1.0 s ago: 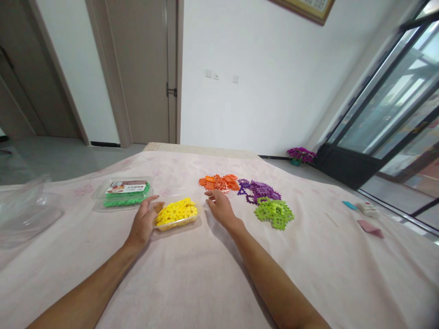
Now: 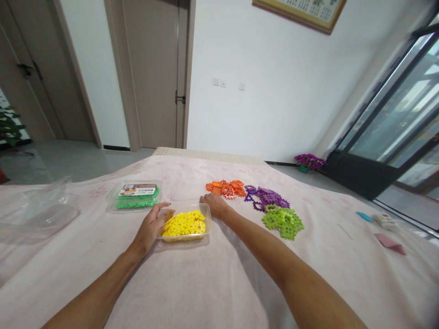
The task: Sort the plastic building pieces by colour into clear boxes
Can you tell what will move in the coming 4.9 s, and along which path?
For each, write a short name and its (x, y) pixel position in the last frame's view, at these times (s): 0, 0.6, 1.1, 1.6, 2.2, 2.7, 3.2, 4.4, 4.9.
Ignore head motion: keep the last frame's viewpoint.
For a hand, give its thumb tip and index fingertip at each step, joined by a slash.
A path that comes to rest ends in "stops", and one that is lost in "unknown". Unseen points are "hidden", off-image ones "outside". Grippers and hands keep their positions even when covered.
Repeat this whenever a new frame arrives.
left hand: (166, 221)/(170, 204) (167, 220)/(170, 204) (167, 220)/(171, 204) (165, 210)/(170, 204) unknown
right hand: (205, 203)/(204, 202) (206, 198)/(205, 199) (208, 197)/(205, 196) (215, 193)/(213, 196) (206, 205)/(205, 205) (204, 204)/(203, 207) (204, 203)/(204, 207) stops

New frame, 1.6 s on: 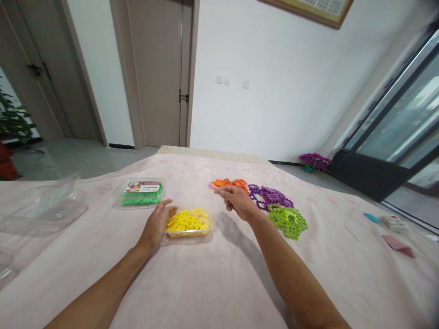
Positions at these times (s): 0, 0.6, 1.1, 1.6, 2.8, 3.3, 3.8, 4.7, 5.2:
clear box of yellow pieces: (188, 223) (190, 223) (189, 222) (190, 222) (190, 223) (190, 222) (190, 223) (191, 223) (182, 198)
right hand: (218, 191)/(216, 194) (209, 204)/(207, 203) (207, 202)/(206, 205) (207, 201)/(207, 206) (207, 201)/(209, 206) (206, 201)/(209, 204) (207, 200)/(208, 204) (212, 200)/(207, 215) (213, 199)/(203, 206)

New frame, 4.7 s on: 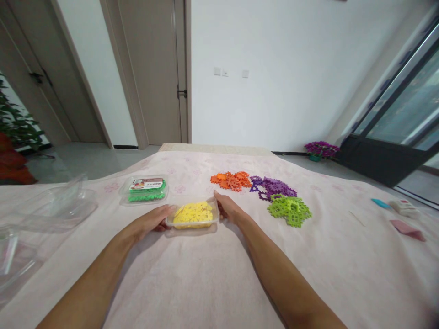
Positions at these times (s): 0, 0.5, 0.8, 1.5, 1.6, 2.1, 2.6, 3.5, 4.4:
clear box of yellow pieces: (193, 216) (184, 193) (173, 179) (188, 176) stops
clear hinged box with white label: (67, 205) (67, 205) (67, 205) (67, 205) (67, 205) (67, 205) (49, 213) (78, 210) (181, 223)
left hand: (176, 208)/(178, 210) (166, 188)/(169, 186) (160, 173)/(162, 173) (190, 171)/(190, 171) (191, 174)/(190, 175) (135, 199)/(136, 183) (98, 215)/(95, 209) (114, 210)/(119, 206) (217, 240)/(216, 241)
right hand: (213, 193)/(209, 207) (214, 191)/(205, 199) (210, 196)/(206, 198) (210, 201)/(209, 197) (210, 201)/(209, 197) (208, 206)/(206, 202) (210, 211)/(208, 207) (211, 211)/(207, 207) (223, 196)/(213, 198)

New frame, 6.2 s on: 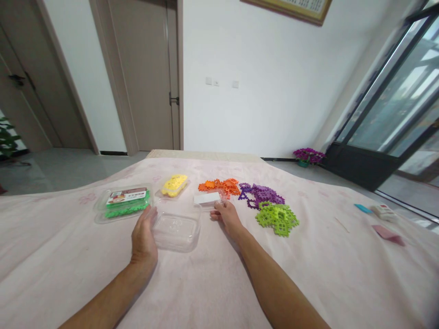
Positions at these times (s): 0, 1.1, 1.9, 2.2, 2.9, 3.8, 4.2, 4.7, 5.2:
clear hinged box with white label: (180, 225) (189, 227) stops
pile of lime green pieces: (277, 218) hidden (231, 225) (226, 224) stops
lime green square frame piece: hidden hidden hidden hidden (231, 204) (183, 233) stops
lime green building piece: hidden hidden hidden hidden hidden hidden (222, 213) (226, 203) (200, 221)
left hand: (152, 214)/(150, 205) (161, 215)/(166, 208) (164, 227)/(167, 204) (162, 215)/(160, 204) (172, 213)/(173, 206) stops

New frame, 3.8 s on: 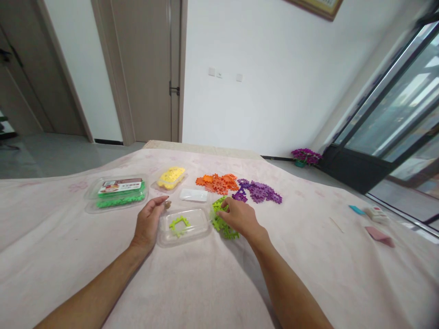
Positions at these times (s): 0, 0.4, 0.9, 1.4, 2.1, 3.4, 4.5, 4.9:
lime green building piece: hidden (219, 208) (225, 198) (197, 215) (194, 219) stops
lime green building piece: hidden hidden hidden hidden (220, 208) (216, 193) (174, 222) (174, 222)
lime green building piece: hidden hidden hidden hidden hidden hidden (218, 213) (222, 200)
right hand: (222, 212)/(224, 210) (225, 216)/(223, 209) (232, 201)/(231, 195) (209, 211)/(206, 202) (226, 211)/(221, 201) (218, 200)/(212, 197) (220, 212)/(222, 209) (225, 198)/(228, 198)

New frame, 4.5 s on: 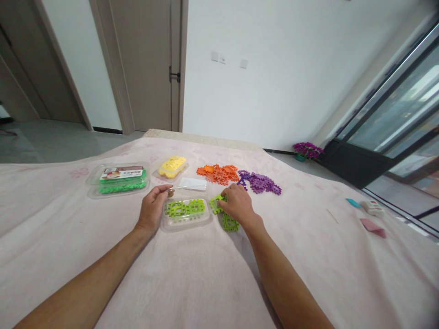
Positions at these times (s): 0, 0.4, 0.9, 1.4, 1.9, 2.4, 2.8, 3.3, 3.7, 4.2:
lime green building piece: (219, 202) (224, 190) (194, 205) (190, 208) (188, 209) (191, 208) (200, 209) stops
round lime green building piece: hidden hidden hidden hidden hidden hidden (228, 200) (226, 201) (215, 187) (183, 211)
right hand: (221, 201)/(223, 198) (227, 187)/(229, 188) (211, 189)/(211, 186) (195, 204)/(196, 210) (195, 205)/(192, 207) (197, 204)/(201, 210) (232, 187)/(235, 191) (229, 200)/(230, 196) (218, 186)/(220, 185) (221, 190)/(219, 186)

